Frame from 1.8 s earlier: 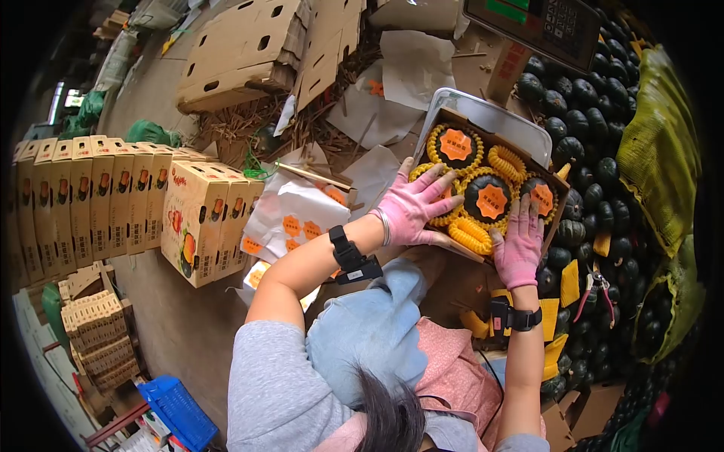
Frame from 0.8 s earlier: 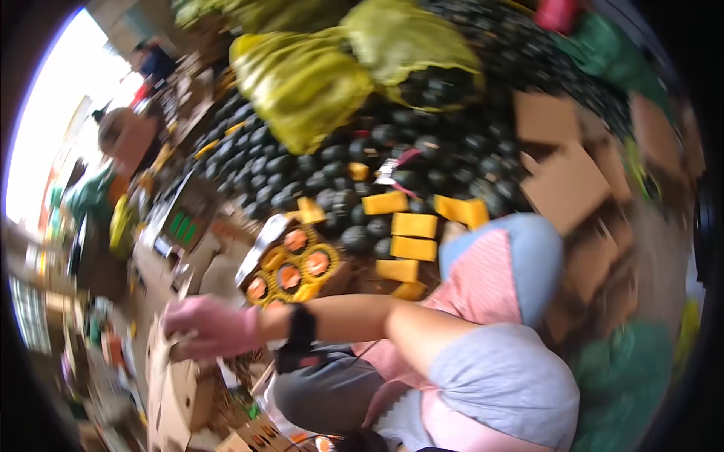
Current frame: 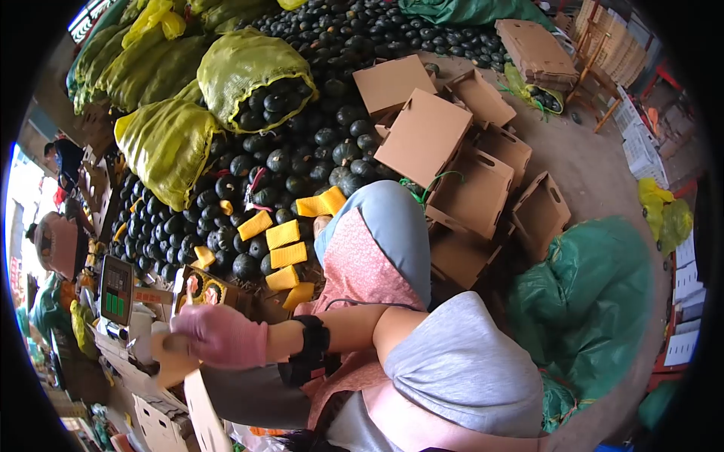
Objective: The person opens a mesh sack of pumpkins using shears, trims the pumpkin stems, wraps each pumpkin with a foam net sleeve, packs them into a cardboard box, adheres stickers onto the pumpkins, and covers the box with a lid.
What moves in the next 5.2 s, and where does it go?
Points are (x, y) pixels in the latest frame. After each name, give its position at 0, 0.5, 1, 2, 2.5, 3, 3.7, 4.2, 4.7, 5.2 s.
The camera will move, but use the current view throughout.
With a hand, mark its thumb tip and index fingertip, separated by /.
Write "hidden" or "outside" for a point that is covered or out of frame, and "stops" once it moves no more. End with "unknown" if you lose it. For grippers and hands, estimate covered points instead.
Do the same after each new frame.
printed cardboard pumpkin box lid: (195, 398) (176, 370) (148, 337) (186, 348) (198, 345) (221, 352) (224, 350) (196, 205) (178, 274) (184, 307)
right hand: (173, 354)/(188, 343) (294, 406)/(269, 398) (249, 401)/(222, 392) (151, 315)/(149, 277) (144, 284)/(156, 288) (164, 329)/(144, 317) (164, 293)/(156, 291) (234, 152)/(239, 136) (222, 194)/(227, 190) (190, 250)/(196, 266)

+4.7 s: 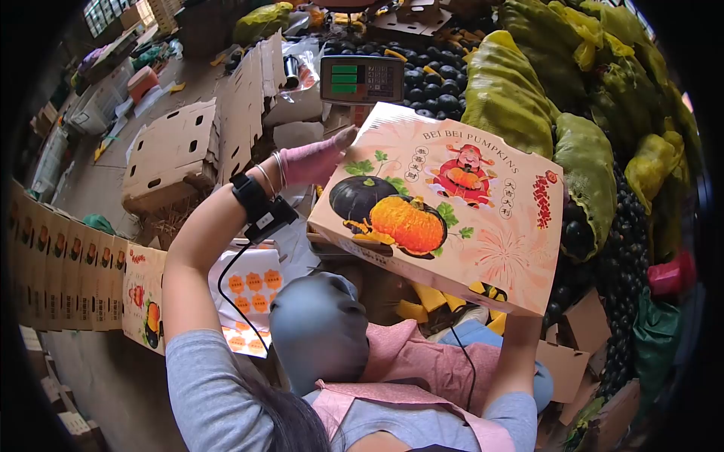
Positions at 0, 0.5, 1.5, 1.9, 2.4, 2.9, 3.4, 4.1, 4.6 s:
printed cardboard pumpkin box lid: (443, 203) (380, 189) (259, 215) (262, 216) (265, 219) (299, 179) (373, 199) (368, 206) (366, 208)
orange flower-shaped sticker: hidden hidden (409, 202) (372, 198) (364, 204) hidden hidden hidden hidden
left hand: (350, 128)/(374, 146) (327, 140)/(336, 150) (195, 232)/(213, 223) (198, 230)/(214, 228) (195, 236)/(207, 234) (218, 181)/(241, 174) (321, 149)/(328, 159) (317, 159)/(324, 166) (321, 165)/(325, 177)
right hand: (531, 248)/(526, 240) (466, 208)/(439, 206) (418, 215)/(420, 206) (381, 212)/(381, 207) (367, 218)/(367, 215) (359, 220)/(366, 209) (441, 217)/(428, 222) (439, 225)/(422, 228) (429, 231)/(411, 237)

